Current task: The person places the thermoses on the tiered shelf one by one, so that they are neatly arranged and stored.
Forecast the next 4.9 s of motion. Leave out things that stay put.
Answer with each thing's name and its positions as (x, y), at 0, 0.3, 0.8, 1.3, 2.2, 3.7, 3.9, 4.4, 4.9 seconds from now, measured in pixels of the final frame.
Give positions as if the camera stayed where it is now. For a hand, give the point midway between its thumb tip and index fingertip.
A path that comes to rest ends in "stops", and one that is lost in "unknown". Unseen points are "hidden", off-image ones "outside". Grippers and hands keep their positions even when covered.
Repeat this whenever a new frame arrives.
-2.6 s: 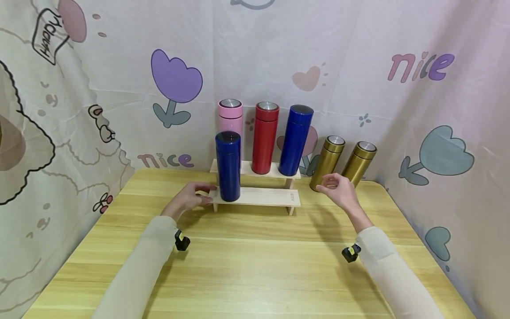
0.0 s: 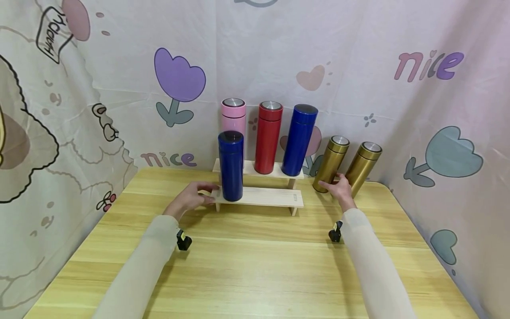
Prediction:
gold thermos: (331, 164) (330, 163) (331, 164) (331, 162) (328, 157) (328, 159) (325, 160) (318, 162) (312, 165)
right hand: (326, 178) (325, 177) (325, 177) (324, 175) (319, 170) (319, 174) (316, 175) (309, 179) (304, 182)

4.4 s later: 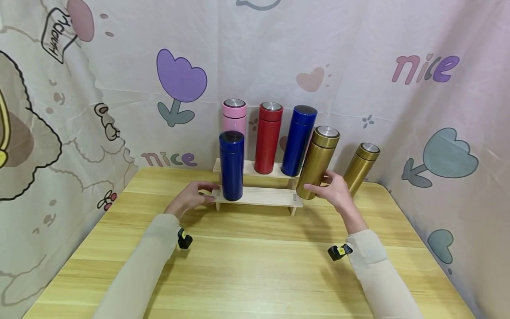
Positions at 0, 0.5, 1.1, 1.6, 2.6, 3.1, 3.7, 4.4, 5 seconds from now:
gold thermos: (317, 162) (311, 165) (307, 165) (303, 165) (295, 164) (289, 165) (284, 164) (277, 165) (273, 168)
right hand: (309, 179) (303, 182) (299, 182) (295, 181) (287, 179) (280, 182) (275, 182) (269, 183) (267, 184)

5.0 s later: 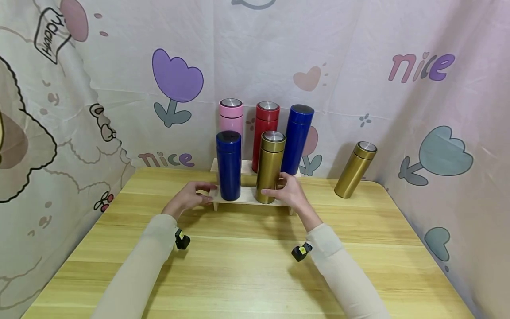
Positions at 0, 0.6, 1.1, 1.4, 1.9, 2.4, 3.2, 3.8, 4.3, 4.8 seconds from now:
right hand: (264, 184) (261, 183) (260, 184) (259, 184) (258, 183) (258, 183) (259, 183) (278, 182) (303, 187) (335, 191)

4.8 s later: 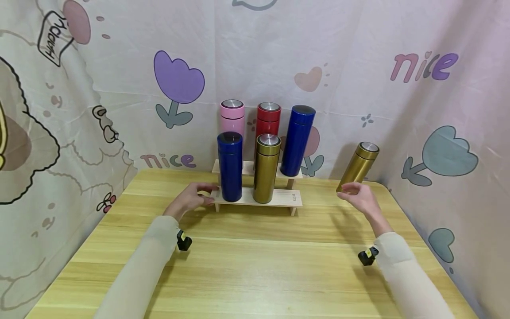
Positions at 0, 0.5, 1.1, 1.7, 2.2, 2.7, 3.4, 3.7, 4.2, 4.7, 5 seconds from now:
gold thermos: (358, 169) (358, 169) (358, 169) (358, 169) (358, 170) (357, 170) (357, 168) (355, 167) (350, 167) (338, 166) (333, 166)
right hand: (337, 192) (351, 195) (354, 192) (352, 188) (348, 185) (347, 184) (347, 183) (346, 183) (339, 183) (328, 183) (322, 184)

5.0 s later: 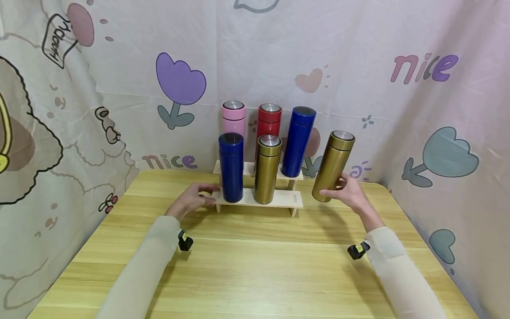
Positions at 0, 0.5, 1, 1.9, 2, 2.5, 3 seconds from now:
gold thermos: (333, 167) (322, 167) (311, 168) (299, 170) stops
right hand: (323, 184) (311, 185) (301, 188) (290, 189) stops

